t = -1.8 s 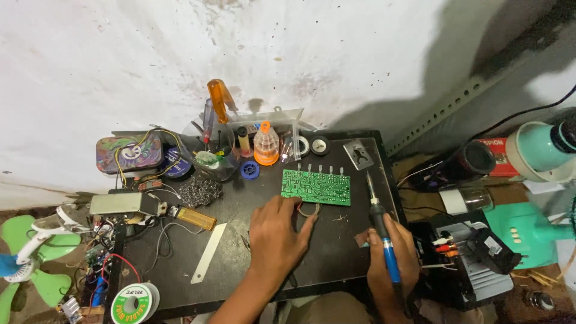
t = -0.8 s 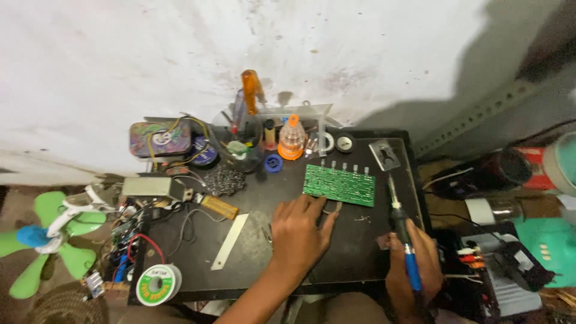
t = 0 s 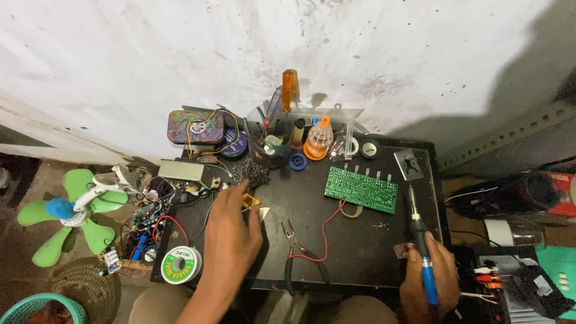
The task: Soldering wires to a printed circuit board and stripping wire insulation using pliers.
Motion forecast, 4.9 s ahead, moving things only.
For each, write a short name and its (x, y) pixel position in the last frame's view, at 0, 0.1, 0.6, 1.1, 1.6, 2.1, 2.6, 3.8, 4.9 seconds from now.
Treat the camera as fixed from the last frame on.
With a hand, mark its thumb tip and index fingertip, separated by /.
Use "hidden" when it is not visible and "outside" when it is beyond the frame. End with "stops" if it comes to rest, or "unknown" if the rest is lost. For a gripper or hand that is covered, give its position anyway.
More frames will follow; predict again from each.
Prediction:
blue-handled soldering iron: (421, 247) (421, 247) (420, 245) (420, 247) (420, 246) (419, 245) (418, 244) (420, 245) (394, 247)
short grey wire: (211, 207) (211, 207) (213, 196) (249, 187) (224, 221) (237, 220) (290, 204) (293, 199) (312, 193)
left hand: (254, 207)/(245, 181) (257, 206)/(253, 188) (248, 202)/(256, 194) (252, 190)/(258, 179) (280, 201)/(284, 208) (293, 207)/(301, 201) (286, 209)/(298, 197) (287, 202)/(290, 198) (305, 197)/(307, 195)
right hand: (414, 249)/(428, 234) (416, 250)/(427, 234) (414, 250)/(426, 233) (414, 249)/(425, 233) (414, 250)/(426, 233) (412, 250)/(425, 232) (411, 249)/(425, 234) (413, 250)/(426, 234) (387, 255)/(397, 235)

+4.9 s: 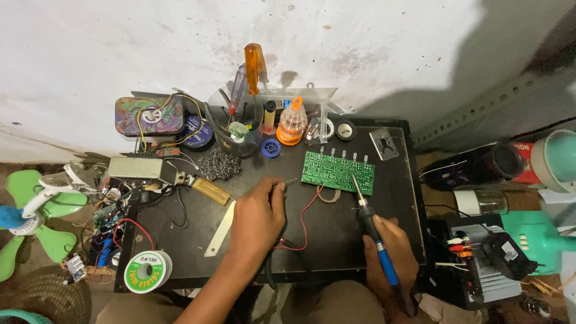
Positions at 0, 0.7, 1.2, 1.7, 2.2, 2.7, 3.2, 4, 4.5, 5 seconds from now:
blue-handled soldering iron: (373, 232) (374, 233) (361, 233) (341, 237) (334, 235) (330, 235) (331, 235) (330, 234) (333, 236) (344, 234)
short grey wire: (288, 183) (281, 173) (292, 182) stops
left hand: (280, 188)/(282, 185) (275, 181)/(271, 179) (286, 189)/(286, 188) stops
right hand: (367, 241)/(376, 220) (367, 241)/(376, 218) (356, 243)/(361, 220) (336, 246)/(337, 226) (332, 245)/(329, 225) (329, 244)/(327, 223) (329, 244)/(326, 223) (329, 245)/(326, 223) (331, 243)/(330, 224) (340, 242)/(343, 224)

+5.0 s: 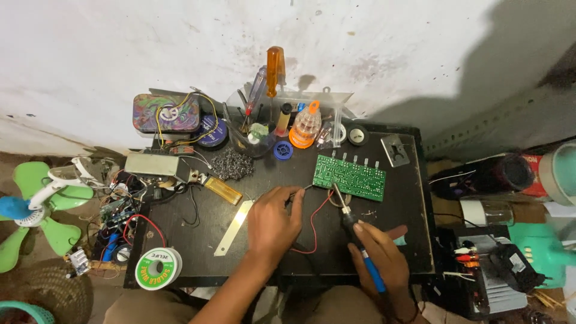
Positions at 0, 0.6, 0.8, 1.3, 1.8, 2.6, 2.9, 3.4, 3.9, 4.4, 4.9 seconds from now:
blue-handled soldering iron: (356, 238) (358, 238) (358, 237) (420, 240) (463, 233) (432, 191) (432, 195) (434, 199) (433, 202) (437, 215) (437, 215)
short grey wire: (306, 188) (306, 187) (306, 187) (306, 189) (300, 199) (300, 199) (297, 199) (298, 199) (300, 198) (296, 192) (296, 192)
left hand: (299, 194)/(300, 192) (300, 194)/(300, 192) (301, 194)/(301, 193) (299, 194)/(297, 182) (291, 189)/(293, 174) (284, 188)/(286, 178) (289, 192)/(290, 188) (292, 198)/(291, 194) (292, 199)/(292, 194) (291, 199)/(291, 191) (314, 221)/(306, 205)
right hand: (352, 246)/(355, 228) (351, 248)/(355, 226) (351, 248)/(354, 223) (400, 237)/(410, 216) (437, 208)/(436, 192) (432, 185)/(418, 178) (433, 190)/(413, 187) (431, 193)/(410, 186) (434, 196)/(406, 184) (423, 204)/(404, 193) (362, 207)/(364, 167)

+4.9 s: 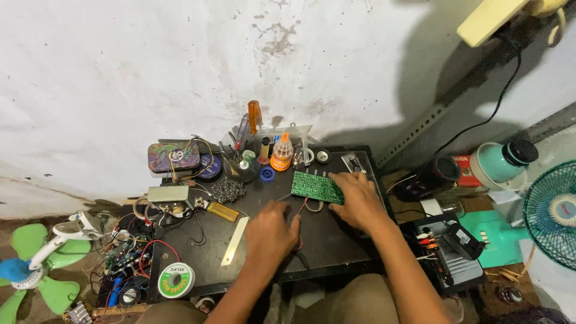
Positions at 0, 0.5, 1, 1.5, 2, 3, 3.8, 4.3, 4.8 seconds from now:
short grey wire: (280, 200) (272, 205) (272, 209) (269, 214) (269, 214) (268, 216) (282, 213) (285, 210) (295, 216)
left hand: (297, 220)/(289, 210) (299, 223)/(291, 220) (299, 226)/(295, 217) (311, 245)/(289, 246) (320, 244)/(298, 251) (259, 210)/(253, 202) (289, 231)/(284, 230) (298, 232)/(288, 237) (314, 241)/(303, 242)
right hand: (332, 207)/(329, 177) (331, 206)/(329, 172) (332, 205)/(329, 173) (331, 205)/(328, 173) (333, 205)/(329, 173) (305, 235)/(313, 232) (329, 213)/(331, 202) (334, 205)/(324, 172) (346, 199)/(325, 171)

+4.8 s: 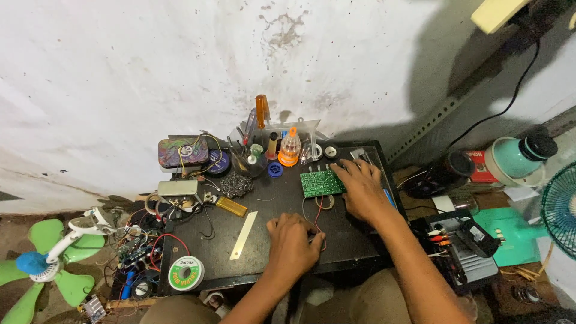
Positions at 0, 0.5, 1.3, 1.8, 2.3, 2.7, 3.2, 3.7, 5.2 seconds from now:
short grey wire: (303, 211) (299, 212) (299, 214) (317, 211) (315, 221) stops
bundle of red, grey, yellow and blue wires: (167, 235) (167, 235) (167, 235) (166, 235) (166, 235) (155, 233) (122, 234) (114, 240) (134, 260)
left hand: (322, 237)/(311, 237) (310, 236)/(305, 238) (306, 251)/(306, 250) (145, 218)/(151, 204) (146, 255)/(149, 248) (127, 257)/(132, 251) (82, 263)/(88, 257) (76, 266)/(79, 257) (67, 315)/(89, 292)
right hand: (355, 194)/(333, 166) (320, 236)/(326, 242) (340, 225)/(335, 222) (317, 211)/(316, 208) (312, 214)/(311, 213) (306, 219)/(305, 217) (275, 231)/(271, 223) (127, 250)/(121, 246) (244, 244)/(226, 249)

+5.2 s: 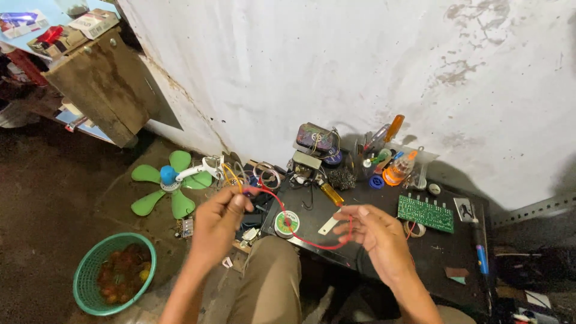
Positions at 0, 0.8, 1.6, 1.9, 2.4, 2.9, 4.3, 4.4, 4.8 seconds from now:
bundle of red, grey, yellow and blue wires: (265, 192) (340, 292) (336, 293) (330, 308) (344, 314) (426, 286) (396, 270) stops
left hand: (242, 197)/(255, 191) (321, 320)/(330, 321) (328, 308)/(337, 295) (314, 321)/(317, 309) outside (434, 298)/(441, 286) (400, 278)/(400, 277) stops
right hand: (359, 211)/(340, 211) (342, 261)/(342, 247) (357, 250)/(362, 236) (397, 226)/(405, 212) (435, 276)/(440, 263) (436, 272)/(443, 259) (421, 236)/(421, 231) stops

